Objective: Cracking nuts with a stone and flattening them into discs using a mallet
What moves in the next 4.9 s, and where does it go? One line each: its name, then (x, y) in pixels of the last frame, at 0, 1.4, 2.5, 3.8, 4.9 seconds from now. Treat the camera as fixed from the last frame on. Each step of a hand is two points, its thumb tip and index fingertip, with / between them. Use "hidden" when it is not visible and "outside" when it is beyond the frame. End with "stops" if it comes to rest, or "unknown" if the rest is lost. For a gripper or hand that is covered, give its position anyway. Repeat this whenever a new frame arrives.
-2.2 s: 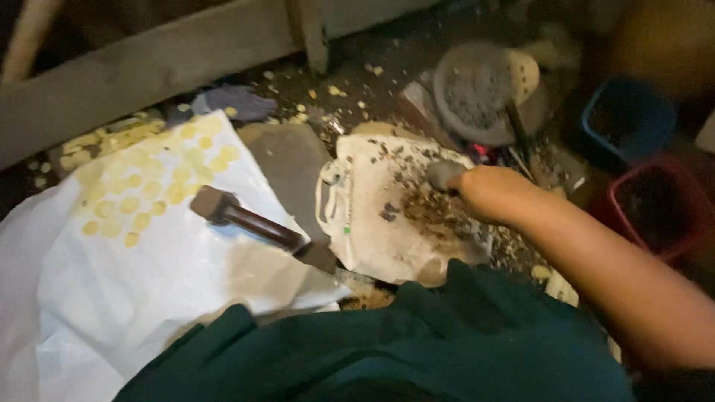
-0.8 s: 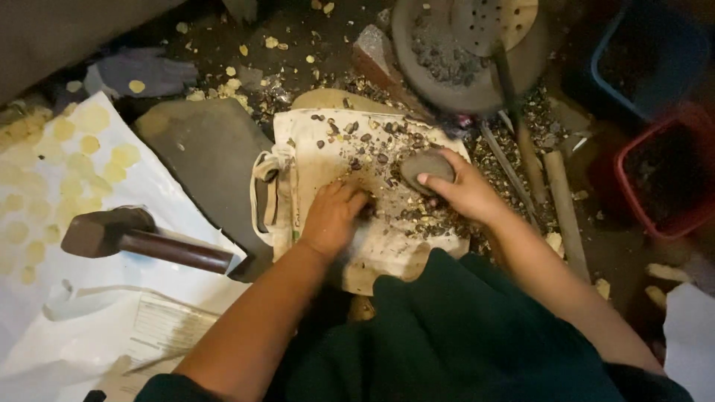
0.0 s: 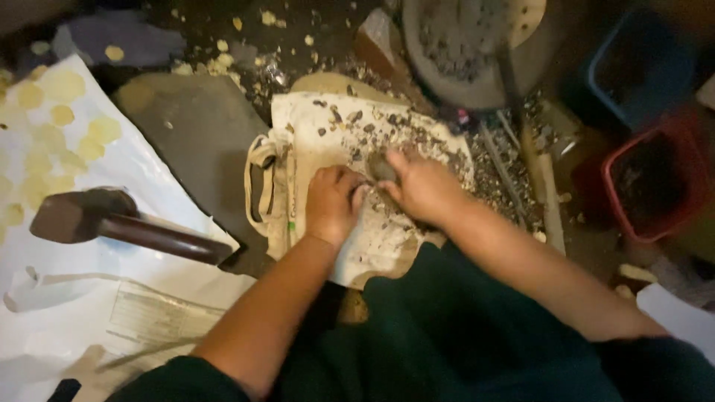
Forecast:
round grey stone: (383, 168) (370, 175) (366, 173) (352, 167) (360, 160)
left hand: (365, 188)/(360, 184) (343, 190)/(347, 174) (344, 179)/(344, 173) (325, 194)/(333, 184) (319, 184)/(317, 174)
right hand: (383, 187)/(389, 164) (372, 194)/(372, 160) (373, 196)/(373, 170) (352, 185)/(352, 152) (359, 182)/(365, 149)

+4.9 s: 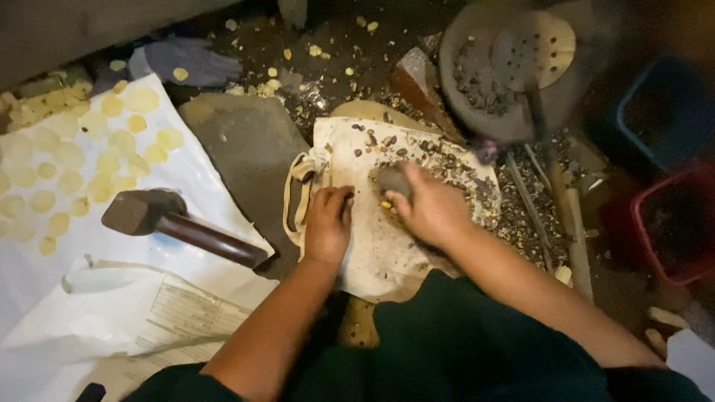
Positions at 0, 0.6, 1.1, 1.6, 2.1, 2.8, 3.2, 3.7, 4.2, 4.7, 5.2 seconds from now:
round grey stone: (393, 181) (393, 186) (388, 176) (410, 171) (427, 167) stops
handful of yellow nut kernels: hidden hidden hidden hidden (398, 211) (398, 211) (398, 211) (421, 216) (441, 220) (422, 216) (413, 220)
left hand: (351, 201)/(351, 191) (366, 205)/(357, 181) (367, 207)/(359, 180) (364, 206)/(362, 184) (376, 192)/(380, 188) (381, 194)/(386, 192) (373, 174)/(365, 186) (366, 179)/(366, 172) (389, 184)/(398, 185) (401, 202)/(410, 209) (408, 197)/(412, 210)
right hand: (391, 201)/(398, 172) (394, 207)/(398, 182) (392, 195)/(390, 166) (418, 196)/(412, 158) (397, 223)/(401, 209) (435, 215)/(439, 205) (432, 241)/(425, 230) (391, 213)/(391, 213) (435, 235)/(429, 222) (409, 230)/(411, 214) (503, 233)/(536, 255)

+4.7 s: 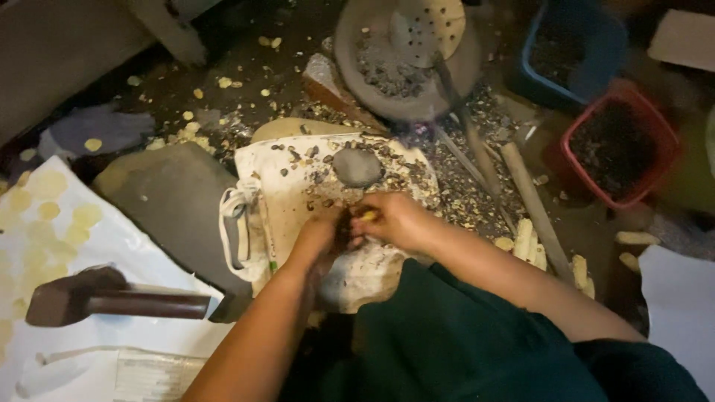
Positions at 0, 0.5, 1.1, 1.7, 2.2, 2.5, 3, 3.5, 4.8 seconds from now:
round grey stone: (356, 166) (356, 166) (356, 166) (356, 166) (356, 166) (356, 166) (356, 166) (363, 164) (322, 191)
dark brown mallet: (109, 301) (109, 301) (109, 301) (109, 301) (109, 301) (109, 301) (109, 301) (109, 301) (166, 219)
handful of yellow nut kernels: (364, 218) (353, 225) (332, 228) (350, 239) (356, 236) (343, 234) (348, 226) hidden hidden
left hand: (347, 208)/(359, 211) (347, 203)/(354, 214) (331, 205)/(336, 218) (349, 219)/(360, 225) (349, 214)/(356, 224) (344, 207)/(349, 224) (338, 213)/(349, 218) (323, 208)/(341, 209) (125, 244)/(129, 236)
right hand: (354, 234)/(354, 219) (461, 207)/(499, 217) (463, 154)/(465, 142) (497, 158)/(505, 135) (420, 191)/(419, 178) (423, 198)/(422, 193) (441, 186)/(445, 186) (375, 192)/(378, 164) (145, 262)/(180, 233)

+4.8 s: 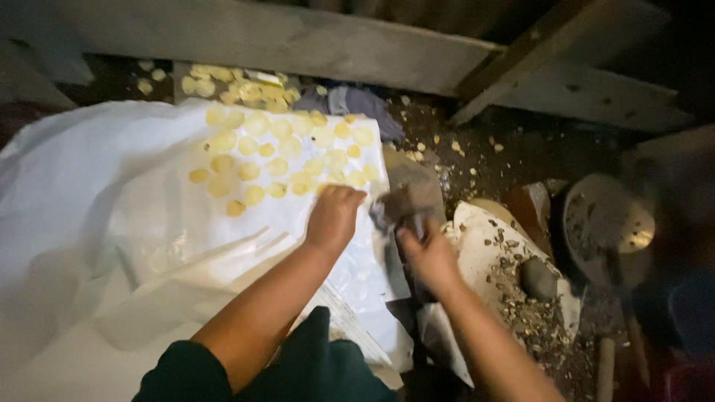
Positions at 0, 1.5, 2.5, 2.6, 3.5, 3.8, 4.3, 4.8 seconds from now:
dark brown mallet: (409, 212) (365, 198) (364, 197) (360, 191) (348, 203) (359, 177) (356, 171) (323, 205)
left hand: (361, 203)/(364, 199) (317, 213)/(314, 211) (296, 221)/(294, 215) (296, 223)/(295, 218) (299, 221)/(297, 219) (292, 221)/(292, 212) (305, 219)/(298, 207) (273, 235)/(275, 231)
right hand: (394, 233)/(414, 229) (358, 220)/(381, 217) (354, 214)/(374, 209) (354, 207)/(374, 198) (340, 225)/(364, 217) (344, 195)/(370, 194) (339, 200)/(358, 203) (319, 228)/(341, 219)

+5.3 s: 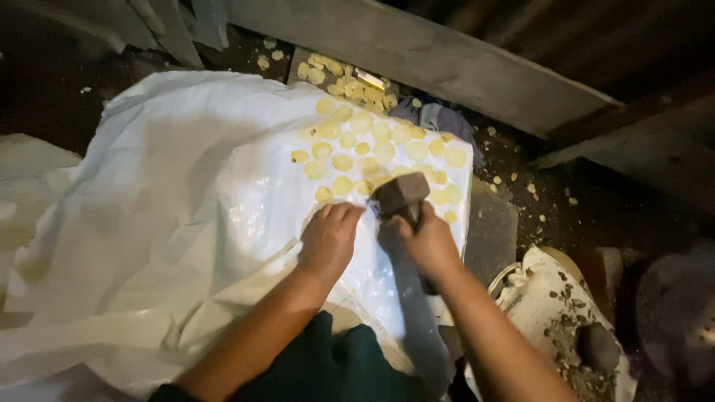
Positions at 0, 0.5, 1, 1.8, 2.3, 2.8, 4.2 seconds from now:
round grey stone: (598, 347) (598, 347) (598, 347) (598, 347) (598, 347) (598, 347) outside
dark brown mallet: (403, 202) (387, 199) (404, 181) (411, 268) (420, 272) stops
cream canvas tote bag: (564, 333) (564, 333) (564, 333) (564, 333) (564, 333) (564, 333) outside
white plastic sheet: (246, 229) (246, 229) (245, 237) (270, 240) (595, 328) stops
left hand: (354, 220)/(363, 210) (350, 214)/(344, 186) (343, 229)/(324, 195) (322, 245)/(313, 209) unknown
right hand: (397, 221)/(414, 218) (394, 221)/(407, 220) (387, 206)/(413, 202) (419, 298)/(433, 272) (624, 361)/(625, 351) (558, 400)/(565, 391) outside

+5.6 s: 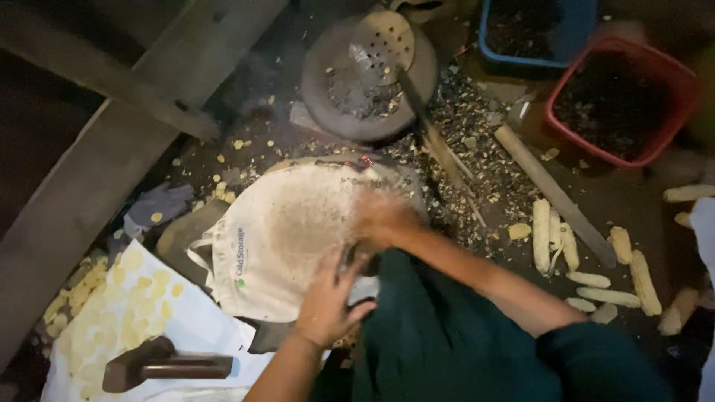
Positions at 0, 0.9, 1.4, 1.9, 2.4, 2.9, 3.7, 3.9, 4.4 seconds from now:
round grey stone: (366, 223) (376, 245) (376, 168) (341, 244) (354, 248) (354, 248) (354, 248) (353, 251) (373, 172)
cream canvas tote bag: (302, 240) (303, 240) (321, 250) (312, 247) (319, 248) stops
left hand: (375, 302)/(361, 256) (369, 308)/(370, 299) (388, 314)/(389, 305) (342, 290)/(343, 275) (311, 246)/(310, 237) stops
right hand: (356, 219)/(355, 203) (374, 271)/(362, 229) (372, 188)/(371, 154) (348, 257)/(336, 225) (412, 216)/(416, 212) (410, 225)/(381, 213) (388, 224)/(388, 204) (359, 272)/(342, 240) (381, 197)/(372, 154)

